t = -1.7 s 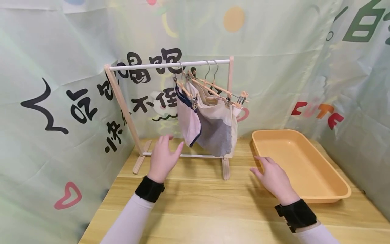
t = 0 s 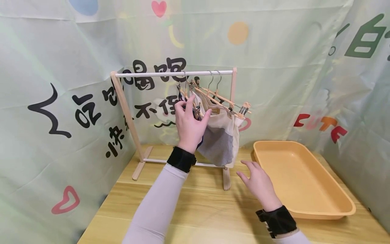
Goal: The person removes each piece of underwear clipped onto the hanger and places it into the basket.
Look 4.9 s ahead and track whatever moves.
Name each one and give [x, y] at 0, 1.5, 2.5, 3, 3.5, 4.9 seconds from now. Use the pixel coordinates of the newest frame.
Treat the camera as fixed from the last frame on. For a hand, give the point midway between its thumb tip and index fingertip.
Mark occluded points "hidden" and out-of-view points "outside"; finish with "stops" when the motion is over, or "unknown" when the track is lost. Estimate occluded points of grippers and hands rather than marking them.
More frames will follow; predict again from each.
pink underwear with navy trim: [196, 117] [183, 126] [177, 125] [176, 125] [174, 125] [170, 133]
wooden clip hanger: [188, 98] [178, 98] [171, 98] [170, 98] [168, 98] [163, 106]
left hand: [206, 102] [183, 106] [172, 106] [170, 106] [165, 104] [156, 118]

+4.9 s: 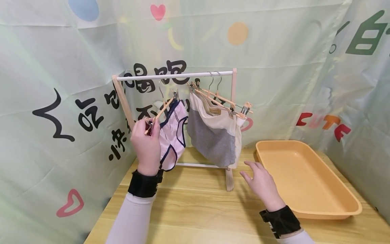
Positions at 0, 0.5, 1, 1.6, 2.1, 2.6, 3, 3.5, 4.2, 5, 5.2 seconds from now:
pink underwear with navy trim: [172, 134] [175, 144] [177, 155] [181, 159] [184, 160] [183, 162] [181, 165] [182, 168] [198, 177] [215, 187] [215, 185]
wooden clip hanger: [165, 108] [168, 119] [170, 129] [175, 134] [179, 135] [179, 138] [178, 139] [179, 141] [196, 149] [213, 156] [213, 155]
left hand: [158, 120] [160, 130] [162, 140] [167, 147] [168, 148] [169, 150] [162, 151] [153, 151] [167, 154] [182, 157] [183, 157]
right hand: [247, 168] [247, 168] [248, 168] [247, 168] [247, 168] [247, 168] [247, 168] [247, 166] [251, 159] [266, 155] [265, 154]

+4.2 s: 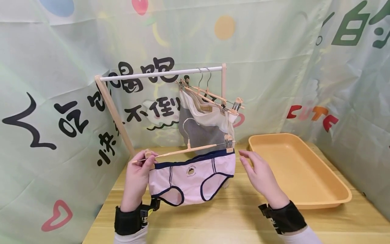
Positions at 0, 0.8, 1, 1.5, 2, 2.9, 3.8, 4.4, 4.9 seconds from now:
pink underwear with navy trim: [191, 178] [210, 186] [209, 185] [208, 186] [209, 188] [213, 185] [218, 190] stops
wooden clip hanger: [189, 149] [206, 155] [206, 155] [206, 155] [207, 157] [207, 159] [202, 169] stops
left hand: [158, 156] [174, 158] [175, 158] [175, 157] [177, 158] [177, 161] [202, 169] [205, 176] [203, 175]
right hand: [245, 155] [260, 150] [258, 150] [253, 151] [250, 153] [251, 152] [244, 158] [242, 159] [241, 161]

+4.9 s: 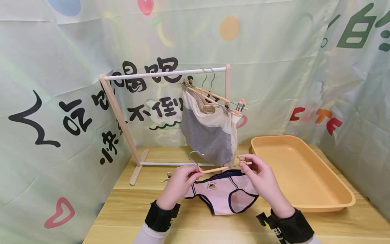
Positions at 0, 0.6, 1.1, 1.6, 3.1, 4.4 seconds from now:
pink underwear with navy trim: [219, 193] [217, 193] [217, 194] [217, 194] [215, 205] [215, 204]

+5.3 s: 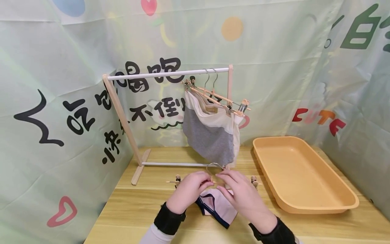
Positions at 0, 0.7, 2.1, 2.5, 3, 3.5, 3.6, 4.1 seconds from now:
pink underwear with navy trim: [216, 206] [216, 206] [212, 200] [211, 197] [207, 197] [205, 198] stops
wooden clip hanger: [213, 182] [215, 183] [226, 175] [227, 173] [226, 174] [224, 175] stops
left hand: [216, 185] [218, 187] [193, 161] stops
right hand: [220, 183] [219, 187] [231, 177] [233, 175] [231, 176] [229, 177] stops

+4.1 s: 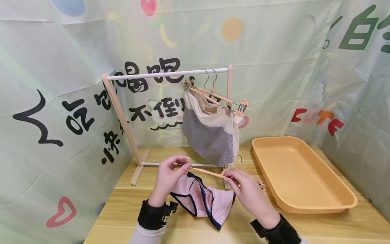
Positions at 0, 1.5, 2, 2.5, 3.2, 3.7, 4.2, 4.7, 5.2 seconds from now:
pink underwear with navy trim: [204, 199] [204, 200] [201, 208] stops
wooden clip hanger: [223, 176] [223, 177] [222, 177] [223, 175] [228, 171] stops
right hand: [227, 178] [226, 180] [226, 180] [228, 178] [234, 174] stops

